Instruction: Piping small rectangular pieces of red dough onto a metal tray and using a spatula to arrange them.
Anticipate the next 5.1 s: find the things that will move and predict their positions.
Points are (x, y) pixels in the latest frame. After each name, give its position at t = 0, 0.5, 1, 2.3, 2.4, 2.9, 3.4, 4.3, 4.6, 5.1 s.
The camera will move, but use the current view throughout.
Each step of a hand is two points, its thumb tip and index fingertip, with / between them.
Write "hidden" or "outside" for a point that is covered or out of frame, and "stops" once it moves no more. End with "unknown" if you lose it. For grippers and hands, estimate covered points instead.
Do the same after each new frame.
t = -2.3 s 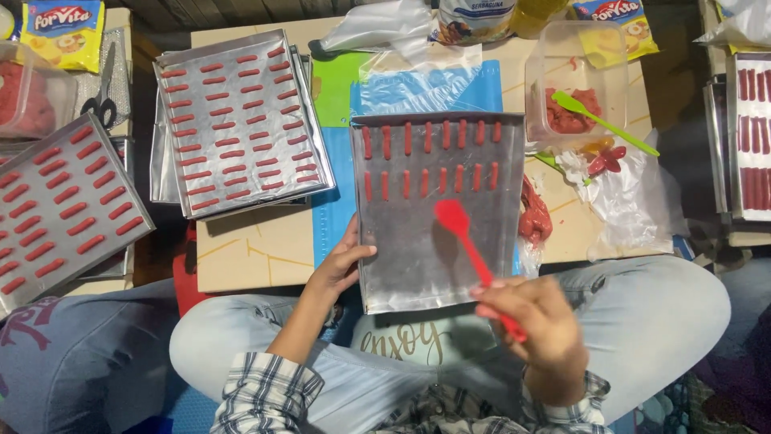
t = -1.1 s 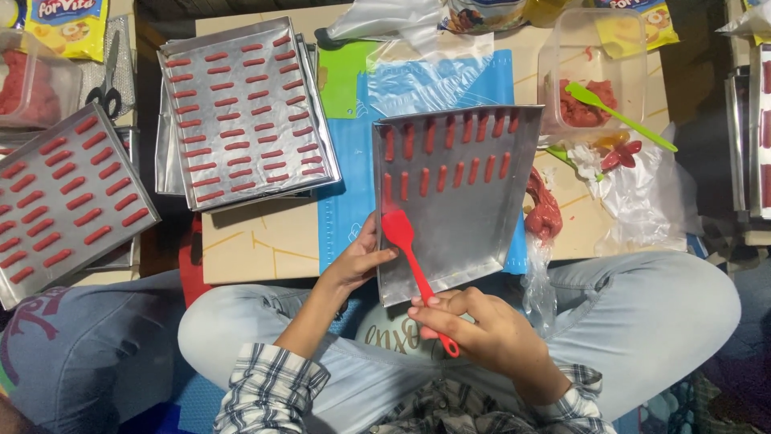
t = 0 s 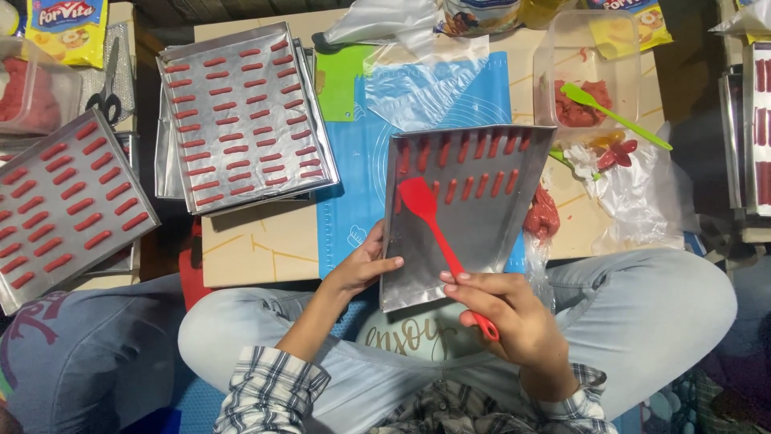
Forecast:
red silicone spatula: (448, 256) (450, 257) (443, 277) (457, 269) (457, 269) (456, 273) (458, 277) (462, 272) stops
right hand: (455, 315)/(452, 290) (458, 320)/(456, 293) (448, 329)/(448, 306) (460, 320)/(461, 297) (460, 320)/(461, 297) (459, 320)/(459, 297) (461, 328)/(461, 299) (461, 313)/(461, 292) stops

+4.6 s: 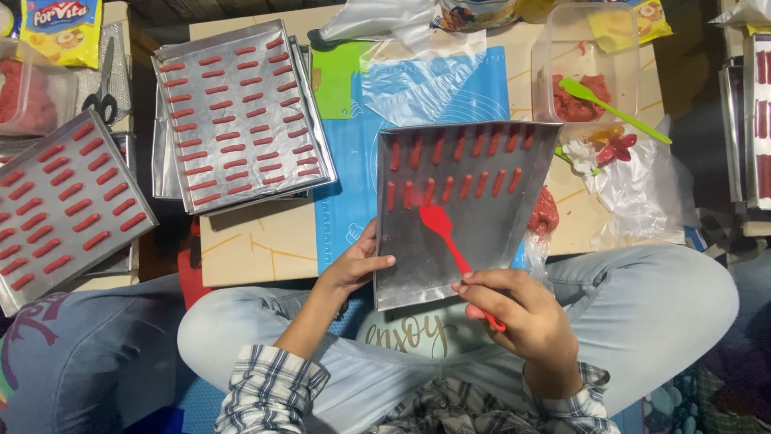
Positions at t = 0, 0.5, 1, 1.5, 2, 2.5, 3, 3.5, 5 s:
metal tray with two rows of red dough strips: (459, 212) (459, 212) (464, 216) (456, 210) (454, 207) (456, 210) (454, 212) (459, 213) (442, 197)
red silicone spatula: (463, 265) (463, 269) (477, 250) (511, 253) (470, 267) (469, 260) (469, 260) (478, 264) (480, 256)
left hand: (389, 266)/(395, 214) (389, 265)/(395, 214) (390, 267)/(396, 217) (386, 262)/(392, 210) (380, 260)/(386, 208) (383, 262)/(389, 209) (378, 260)/(384, 208) (380, 261)/(389, 209) (369, 255)/(371, 204)
right hand: (463, 308)/(463, 289) (463, 309)/(461, 289) (481, 305)/(481, 283) (513, 304)/(518, 285) (466, 311)/(467, 289) (470, 308)/(468, 287) (467, 306)/(469, 285) (482, 311)/(484, 292) (478, 300)/(480, 277)

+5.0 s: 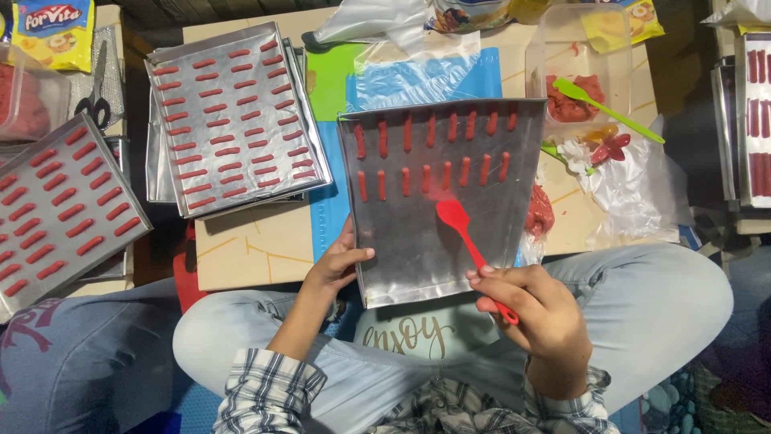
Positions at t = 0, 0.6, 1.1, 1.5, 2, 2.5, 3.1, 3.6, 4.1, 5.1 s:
red silicone spatula: (477, 259) (479, 254) (484, 252) (489, 255) (491, 238) (489, 241) (491, 250) (490, 249) (493, 254) (503, 233)
right hand: (475, 303)/(477, 281) (479, 300)/(480, 277) (484, 296)/(489, 276) (488, 292)/(495, 273) (495, 300)/(498, 272) (493, 300)/(494, 275) (486, 290)/(491, 271) (492, 292)/(488, 274) (496, 290)/(491, 273) (500, 282)/(498, 261)

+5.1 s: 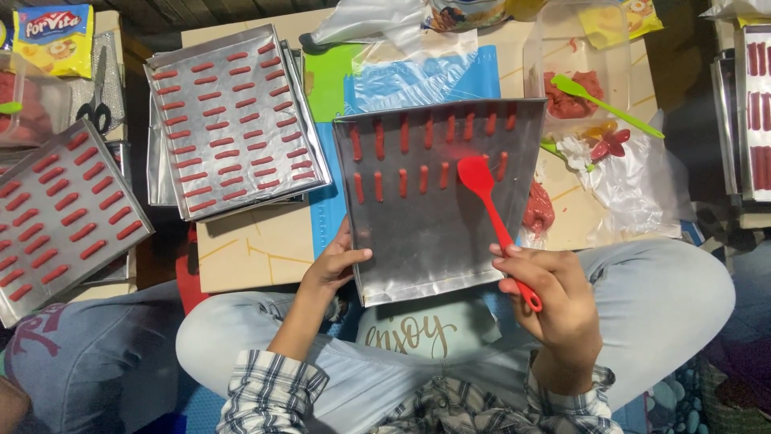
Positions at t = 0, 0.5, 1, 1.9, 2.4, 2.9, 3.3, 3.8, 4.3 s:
red silicone spatula: (501, 233) (514, 220) (523, 231) (512, 240) (519, 245) (537, 237) (536, 232) (544, 237) (552, 231)
right hand: (499, 282)/(497, 260) (513, 271)/(510, 245) (521, 284)/(521, 259) (506, 276)/(513, 261) (513, 275)/(525, 258) (534, 262)/(543, 250) (530, 259)/(540, 245) (540, 259)/(551, 249) (554, 271)/(566, 256)

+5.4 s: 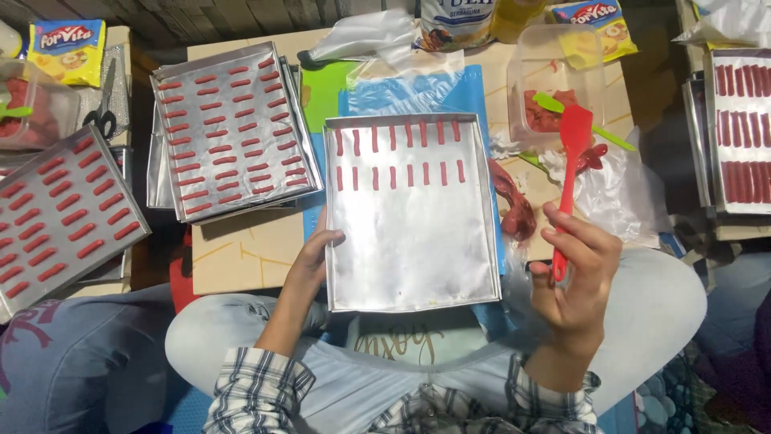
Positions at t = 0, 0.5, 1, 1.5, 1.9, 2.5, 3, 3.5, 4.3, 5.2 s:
metal tray with two rows of red dough strips: (410, 213) (396, 205) (402, 206) (409, 211) (407, 200) (407, 199) (418, 199) (418, 183) stops
red silicone spatula: (567, 193) (557, 210) (502, 192) (468, 148) (460, 113) stops
plastic piping bag of red dough: (517, 217) (517, 217) (517, 217) (517, 217) (517, 217) (521, 216) (532, 205) (556, 211) (446, 241) (436, 241)
left hand: (338, 235)/(332, 200) (347, 234)/(341, 205) (357, 227)/(347, 207) (351, 224)/(356, 219) (354, 222)/(353, 215) (359, 225)/(353, 220) (366, 234)/(366, 229) (376, 225)/(373, 219) (387, 241)/(387, 238) (368, 225)/(358, 205)
right hand: (530, 270)/(542, 227) (529, 286)/(539, 245) (503, 242)/(495, 228) (459, 176)/(463, 176) (467, 144)/(471, 136) (488, 190)/(494, 159) (518, 186)/(530, 175) (532, 184)/(555, 170) (400, 226)/(417, 219) (397, 227)/(413, 221)

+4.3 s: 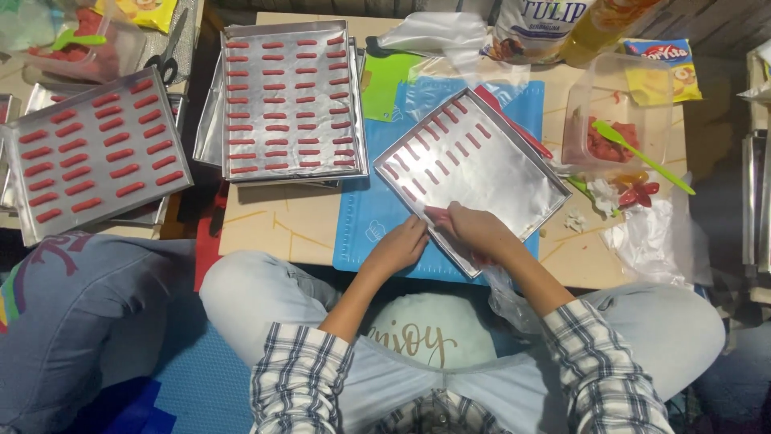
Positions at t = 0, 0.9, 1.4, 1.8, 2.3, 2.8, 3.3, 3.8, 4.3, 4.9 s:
left hand: (427, 235)/(426, 232) (409, 216)/(402, 195) (414, 213)/(402, 192) stops

